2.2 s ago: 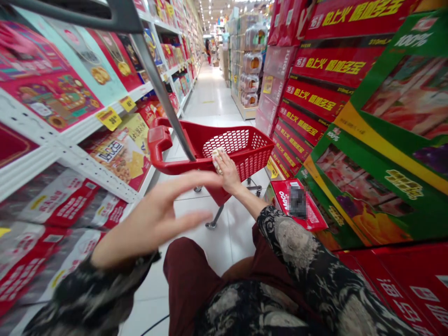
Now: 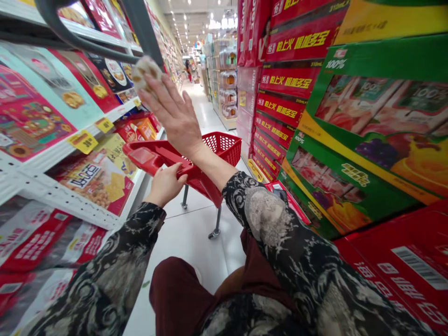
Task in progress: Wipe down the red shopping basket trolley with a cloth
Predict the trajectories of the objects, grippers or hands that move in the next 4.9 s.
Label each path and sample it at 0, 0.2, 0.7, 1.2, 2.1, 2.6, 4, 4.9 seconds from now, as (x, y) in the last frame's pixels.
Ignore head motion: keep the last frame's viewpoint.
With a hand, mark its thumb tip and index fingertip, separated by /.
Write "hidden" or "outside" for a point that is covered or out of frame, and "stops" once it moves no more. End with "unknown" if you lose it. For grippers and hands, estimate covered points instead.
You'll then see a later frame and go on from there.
white wiping cloth: (145, 73) (166, 118) (158, 95) (183, 152) (187, 146) (193, 157) (189, 144) (175, 165)
left hand: (185, 174)/(183, 166) (184, 176)/(185, 169) (181, 166)/(170, 150) (187, 172)/(173, 152) (190, 176)/(178, 154) (191, 176)/(179, 155) (188, 173)/(176, 153) (173, 180)/(171, 169)
right hand: (165, 112)/(143, 93) (179, 142)/(160, 129) (172, 115)/(156, 108) (193, 167)/(181, 161) (194, 158)/(185, 143) (198, 170)/(192, 155) (196, 155)/(188, 138) (182, 181)/(172, 168)

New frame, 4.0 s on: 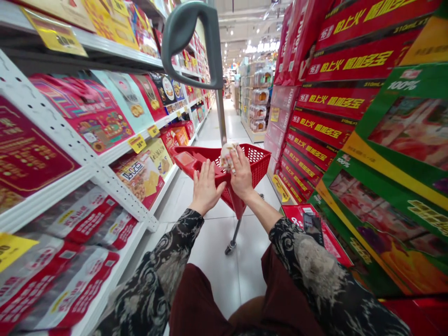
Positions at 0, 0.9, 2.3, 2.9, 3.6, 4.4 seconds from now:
red shopping basket trolley: (227, 170) (230, 177) (227, 186) (232, 188) (225, 188) (227, 194)
white wiping cloth: (227, 156) (212, 174) (239, 170) (232, 170) (239, 170) (252, 168)
left hand: (223, 182)/(214, 163) (208, 187)/(207, 176) (229, 189)/(222, 173) (222, 190)/(216, 173) (220, 194)/(213, 174) (218, 201)/(212, 179)
right hand: (233, 167)/(228, 150) (216, 190)/(209, 176) (238, 187)/(232, 172) (226, 187)/(223, 173) (242, 189)/(233, 172) (252, 185)/(244, 168)

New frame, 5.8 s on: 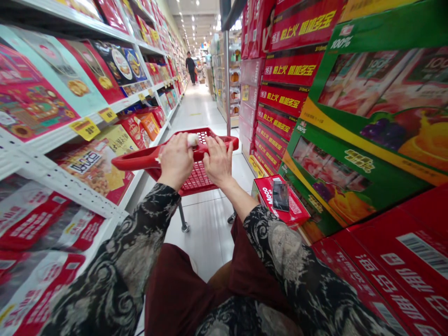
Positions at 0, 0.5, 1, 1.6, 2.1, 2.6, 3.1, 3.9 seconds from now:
white wiping cloth: (191, 140) (184, 142) (177, 145) (173, 148) (188, 149) (194, 150) (175, 151) (180, 143)
left hand: (191, 147)/(191, 135) (183, 147)/(185, 135) (175, 151)/(178, 141) (170, 154)/(175, 142) (182, 157)/(189, 146) (190, 157)/(198, 146) (170, 157)/(177, 145) (175, 151)/(179, 137)
right hand: (207, 154)/(204, 137) (209, 160)/(206, 136) (212, 162)/(205, 137) (213, 163)/(205, 139) (216, 166)/(208, 142) (217, 166)/(209, 143) (219, 165)/(213, 142) (206, 164)/(202, 142)

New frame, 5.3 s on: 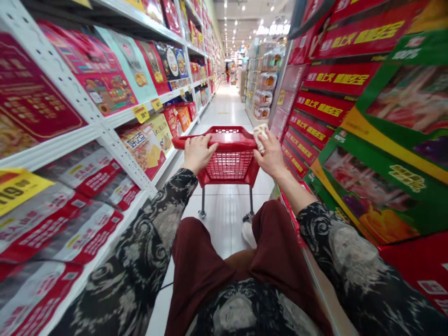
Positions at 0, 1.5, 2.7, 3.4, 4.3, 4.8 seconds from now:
white wiping cloth: (260, 136) (255, 130) (236, 132) (246, 132) (225, 135) (235, 137)
left hand: (215, 144)/(211, 137) (215, 146)/(211, 135) (215, 149)/(203, 141) (218, 154)/(208, 147) (222, 155)/(216, 148) (227, 157)/(228, 148)
right hand: (255, 150)/(254, 135) (253, 140)/(252, 131) (241, 152)/(233, 137) (247, 153)/(242, 134) (230, 155)/(223, 141) (239, 153)/(231, 141)

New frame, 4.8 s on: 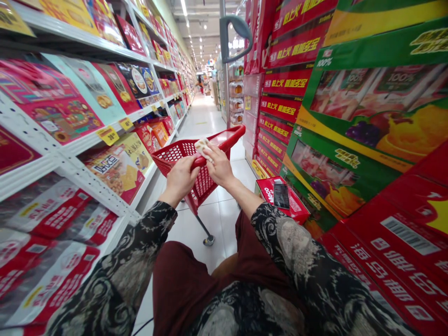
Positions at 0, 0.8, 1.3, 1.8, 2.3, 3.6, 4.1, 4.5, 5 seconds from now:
red shopping basket trolley: (197, 166) (195, 167) (195, 159) (193, 159) (194, 161) (180, 160) (179, 162) stops
white wiping cloth: (202, 147) (218, 142) (217, 142) (230, 138) (219, 143) (216, 137) (216, 136) (198, 144) (205, 142)
left hand: (197, 167)/(198, 157) (212, 163)/(206, 155) (214, 162)/(208, 152) (212, 160)/(206, 154) (205, 162)/(200, 155) (205, 166)/(203, 152) (197, 167)/(193, 156) (194, 171)/(192, 159) (191, 175)/(184, 161)
right hand: (209, 161)/(200, 150) (224, 152)/(217, 144) (222, 157)/(214, 147) (233, 148)/(228, 141) (224, 157)/(216, 146) (218, 145)/(213, 138) (217, 149)/(211, 142) (201, 154)/(195, 148) (208, 153)/(202, 147)

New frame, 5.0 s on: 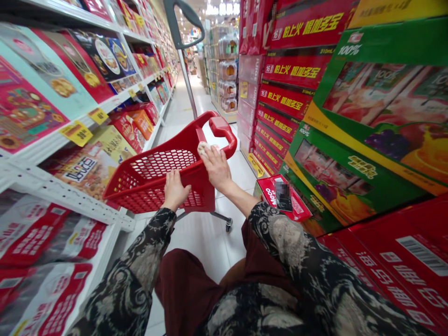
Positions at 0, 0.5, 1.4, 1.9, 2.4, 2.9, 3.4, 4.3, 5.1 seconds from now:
red shopping basket trolley: (170, 172) (169, 172) (172, 172) (168, 173) (163, 177) (157, 183) (155, 188) (159, 189) (167, 180)
white wiping cloth: (203, 148) (207, 143) (209, 168) (205, 158) (201, 177) (200, 186) (193, 174) (183, 162) (207, 151)
left hand: (189, 185)/(179, 169) (188, 184)/(179, 169) (192, 188)/(183, 169) (194, 190)/(186, 169) (188, 191)/(185, 169) (184, 194)/(180, 172) (184, 196)/(173, 174) (190, 194)/(183, 173) (172, 200)/(160, 184)
right hand: (209, 162)/(200, 155) (211, 159)/(202, 151) (216, 183)/(206, 177) (212, 176)/(202, 167) (210, 189)/(201, 183) (207, 197)/(198, 192) (203, 186)/(193, 180) (190, 174)/(182, 166) (208, 157)/(203, 148)

